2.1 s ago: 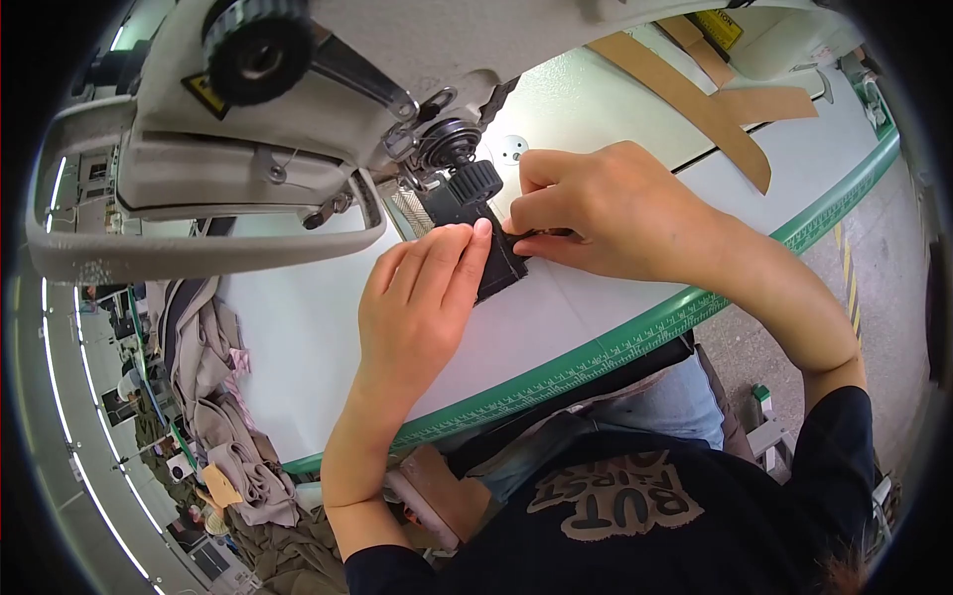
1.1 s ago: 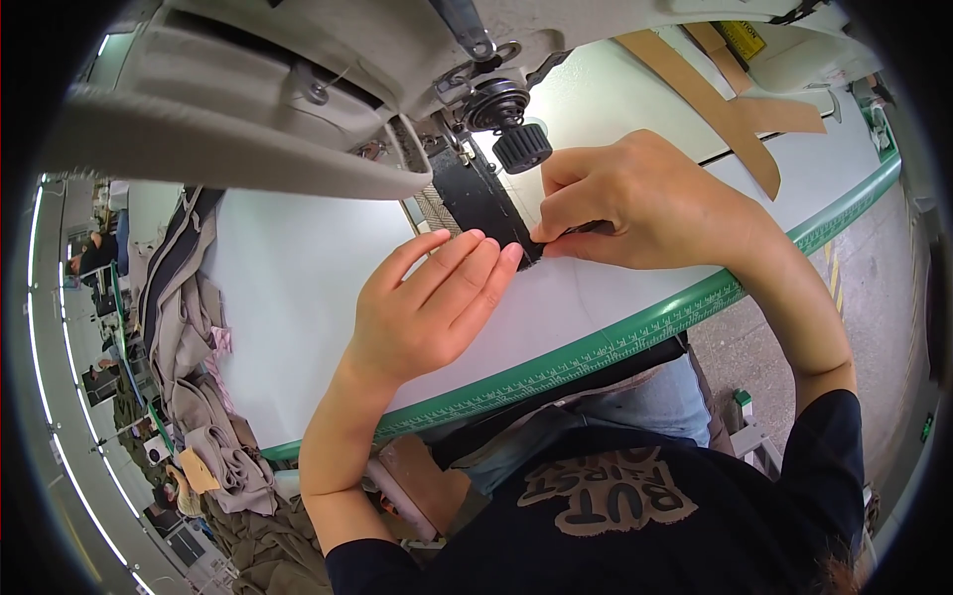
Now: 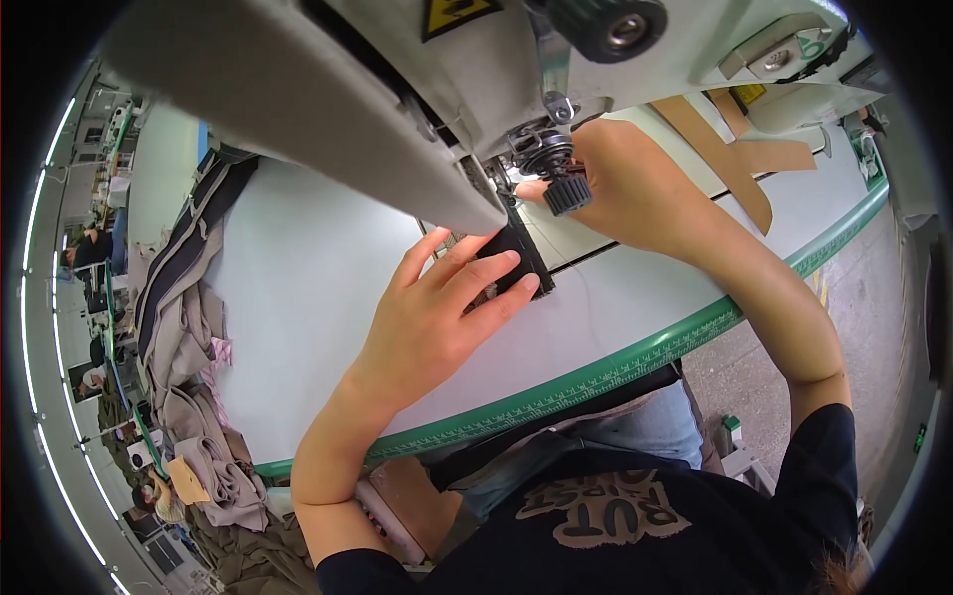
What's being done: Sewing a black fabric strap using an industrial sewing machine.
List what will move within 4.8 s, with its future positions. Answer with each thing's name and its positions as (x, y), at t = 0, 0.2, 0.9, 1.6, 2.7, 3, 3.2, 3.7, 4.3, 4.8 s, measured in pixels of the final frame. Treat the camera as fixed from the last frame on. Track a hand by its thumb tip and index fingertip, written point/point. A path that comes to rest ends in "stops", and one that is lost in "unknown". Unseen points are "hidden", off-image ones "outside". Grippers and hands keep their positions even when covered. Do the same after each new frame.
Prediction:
black fabric strap: (514, 245) (511, 240) (512, 241) (512, 240) (509, 236) (509, 233) (509, 233) (507, 230) (508, 231) (501, 224)
left hand: (491, 305)/(526, 286) (485, 304)/(526, 285) (487, 303)/(530, 288) (486, 303)/(530, 288) (483, 293)/(521, 276) (482, 298)/(520, 275) (485, 296)/(520, 274) (482, 286)/(512, 263) (483, 282)/(511, 260) (485, 272)/(507, 252)
right hand: (517, 205)/(586, 180) (517, 201)/(582, 175) (518, 198)/(584, 172) (516, 198)/(581, 174) (518, 200)/(589, 179) (518, 199)/(562, 169) (521, 191)/(531, 161) (515, 186)/(562, 168) (515, 194)/(558, 169) (522, 183)/(562, 163)

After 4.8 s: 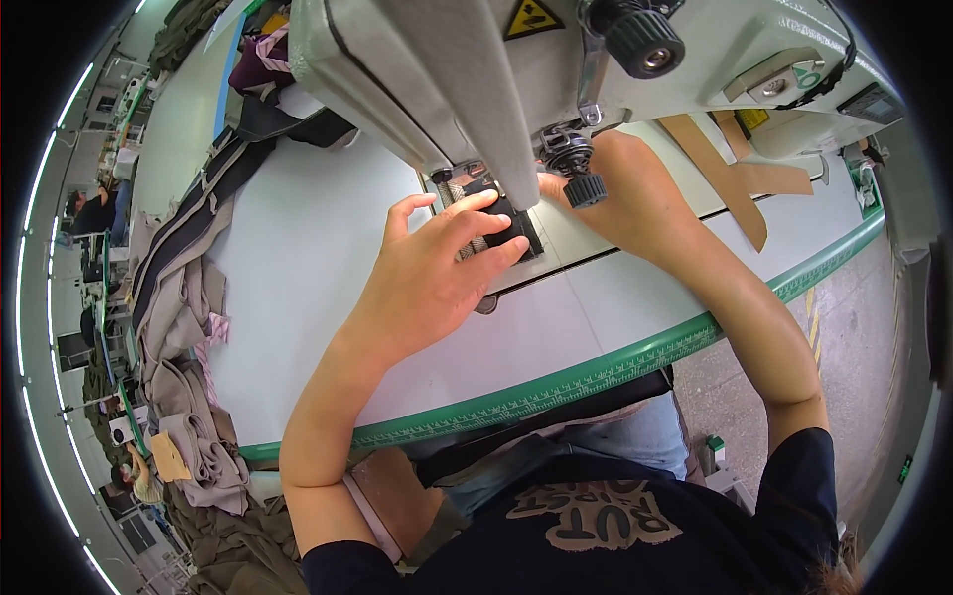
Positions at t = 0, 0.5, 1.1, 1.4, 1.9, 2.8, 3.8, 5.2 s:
black thread snips: hidden hidden hidden (586, 205) (576, 232) (575, 235) (574, 235) (571, 198)
left hand: (492, 269)/(514, 251) (494, 269)/(514, 252) (480, 259)/(509, 239) (494, 254)/(513, 235) (498, 246)/(504, 234) (482, 253)/(494, 239) (491, 253)/(507, 239) (491, 263)/(512, 244)
right hand: (535, 187)/(573, 172) (535, 199)/(552, 172) (537, 190)/(560, 169) (567, 221)/(592, 203) (567, 250)/(554, 229) (564, 248)/(555, 232) (565, 250)/(549, 229) (541, 203)/(573, 198)

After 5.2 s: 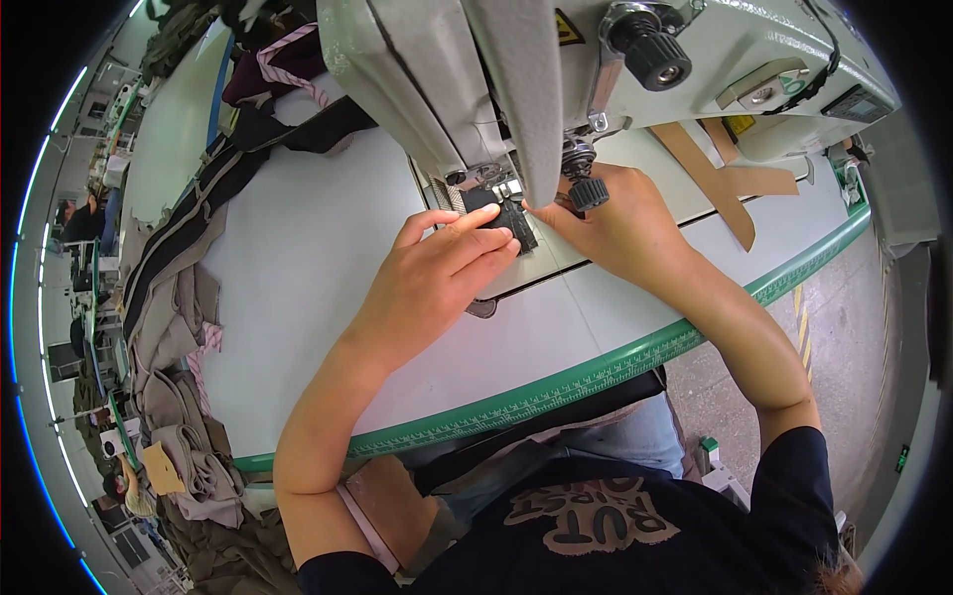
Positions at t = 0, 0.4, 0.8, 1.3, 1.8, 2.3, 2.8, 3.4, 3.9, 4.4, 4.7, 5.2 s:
black fabric strap: (506, 217) (510, 214) (503, 213) (489, 206) (480, 204) (474, 194) (309, 134) (308, 133) (301, 135) (313, 129) (322, 121) (366, 80)
black thread snips: (566, 204) (562, 194) (568, 225) (564, 219) (559, 210) (563, 216) (550, 207) (548, 195) (579, 190) (591, 188) (595, 186) (597, 226)
left hand: (488, 268)/(509, 249) (488, 263)/(510, 241) (486, 263)/(509, 241) (480, 255)/(501, 239) (470, 251)/(498, 231) (471, 250)/(498, 228) (458, 237)/(482, 225) (454, 225)/(472, 217) (452, 219)/(465, 212) (450, 210)/(472, 197) (461, 213)/(485, 198) (469, 210)/(472, 198)
right hand: (537, 209)/(568, 204) (543, 203)/(554, 188) (552, 238)/(555, 218) (546, 230)/(553, 213) (544, 225)/(554, 203) (544, 229)/(553, 208) (536, 213)/(548, 197) (530, 199)/(557, 192) (558, 206)/(582, 190) (584, 187)/(598, 177) (582, 184)/(601, 178) (564, 229)/(595, 223)

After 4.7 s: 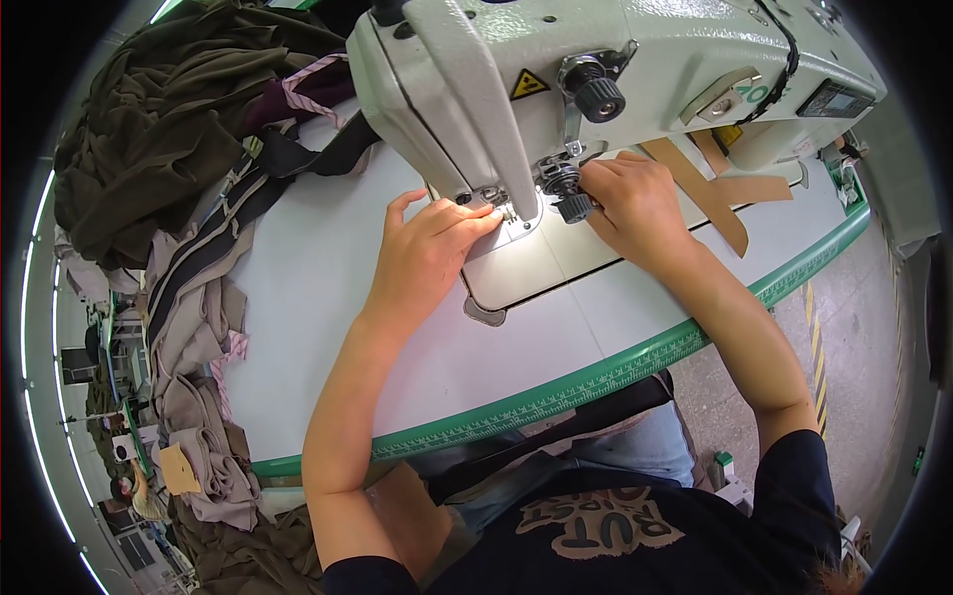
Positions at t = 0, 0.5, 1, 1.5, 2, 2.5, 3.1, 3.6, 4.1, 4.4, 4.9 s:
black fabric strap: (345, 149) (384, 112) (419, 160) (355, 365) (353, 383) (350, 393) (342, 387) (361, 412) (383, 413) (384, 407) (362, 431)
black thread snips: (593, 204) (595, 240) (553, 307) (433, 310) (431, 327) (415, 340) (392, 318) (433, 339) (459, 349) (457, 354) (428, 405)
left hand: (473, 233)/(494, 218) (480, 230)/(482, 219) (382, 261)/(390, 254) (270, 377)/(291, 357) (271, 401)/(275, 369) (275, 418)/(273, 388) (261, 405)/(268, 388) (248, 421)/(254, 405) (272, 412)/(275, 384) (333, 419)/(336, 373) (385, 426)/(375, 400)
right hand: (582, 202)/(598, 196) (565, 245)/(594, 238) (516, 312)/(515, 298) (403, 361)/(403, 337) (398, 370)/(413, 351) (390, 383)/(398, 361) (383, 365)/(393, 343) (413, 393)/(443, 371) (432, 396)/(462, 378) (427, 398)/(449, 383) (425, 399)/(413, 392)

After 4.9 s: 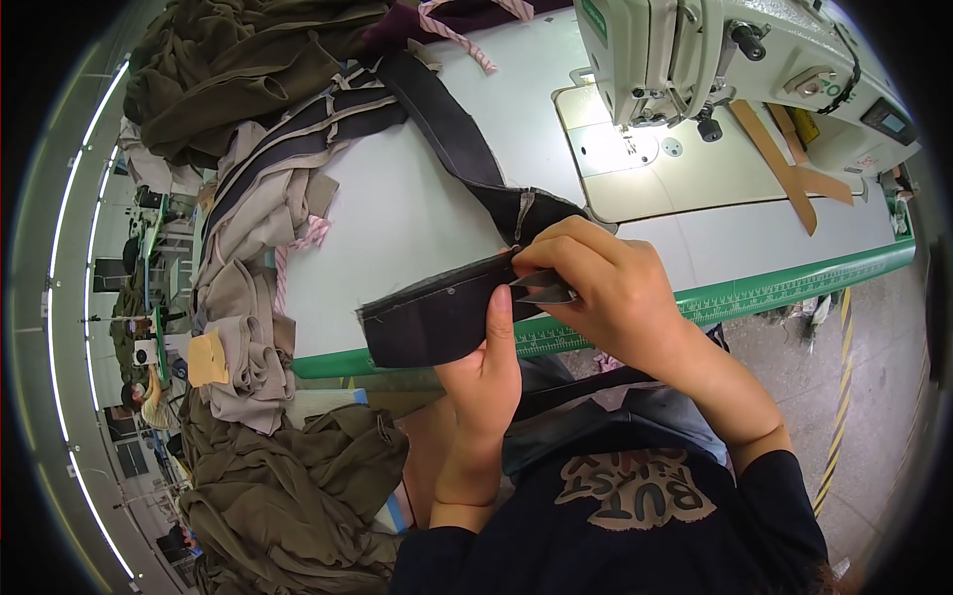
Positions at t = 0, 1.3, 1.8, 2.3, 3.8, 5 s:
black fabric strap: (469, 302) (515, 287) (515, 291) (517, 290) (520, 293) (512, 291)
black thread snips: (545, 287) (640, 252) (570, 283) (569, 284) (598, 264) (572, 281)
left hand: (497, 300)/(492, 272) (464, 292)/(467, 262) (472, 292)/(475, 264) (475, 292)/(481, 262) (481, 296)/(468, 256) (470, 292)/(459, 249)
right hand: (539, 284)/(538, 266) (592, 261)/(601, 252) (558, 290)/(567, 307) (554, 293)/(558, 303) (572, 274)/(584, 249) (558, 289)/(565, 294)

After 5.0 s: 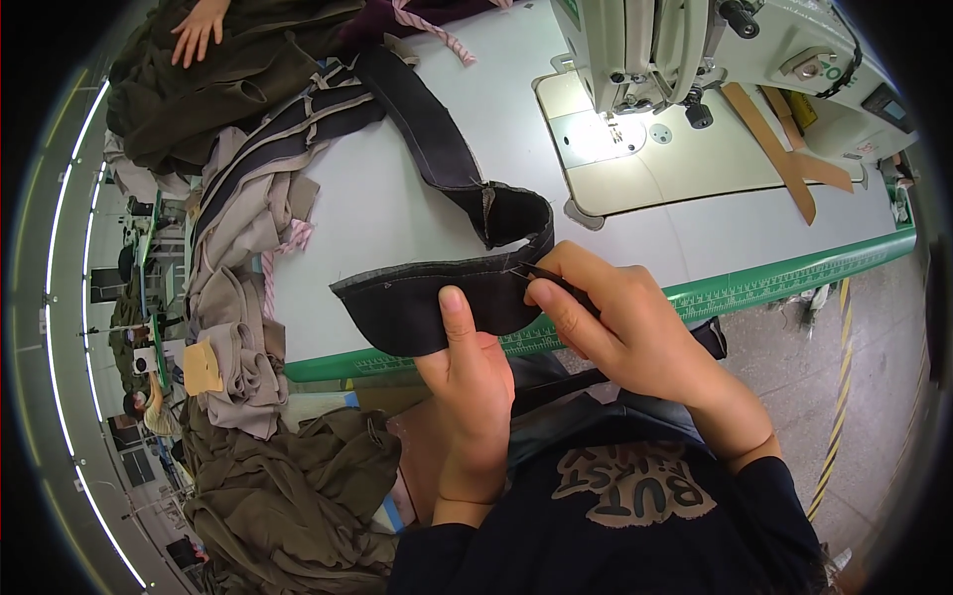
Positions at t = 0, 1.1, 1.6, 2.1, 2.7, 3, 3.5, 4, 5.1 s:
black fabric strap: (491, 293) (499, 295) (499, 296) (466, 293) (458, 292) (467, 302) (451, 313) (455, 322) (461, 225)
black thread snips: (554, 281) (610, 253) (555, 272) (550, 338) (548, 352) (549, 362) (534, 347) (524, 356) (581, 210)
left hand: (447, 296)/(435, 252) (452, 302)/(433, 257) (456, 302)/(435, 255) (478, 298)/(486, 255) (455, 322)/(477, 248) (428, 307)/(461, 243) (457, 308)/(477, 253) (459, 311)/(496, 253) (409, 266)/(446, 300)
right hand: (538, 292)/(547, 295) (609, 225)/(579, 251) (533, 292)/(561, 258) (530, 332)/(536, 286) (528, 319)/(512, 299) (527, 323)/(509, 306) (514, 303)/(492, 292) (533, 313)/(505, 303) (537, 216)/(534, 236)

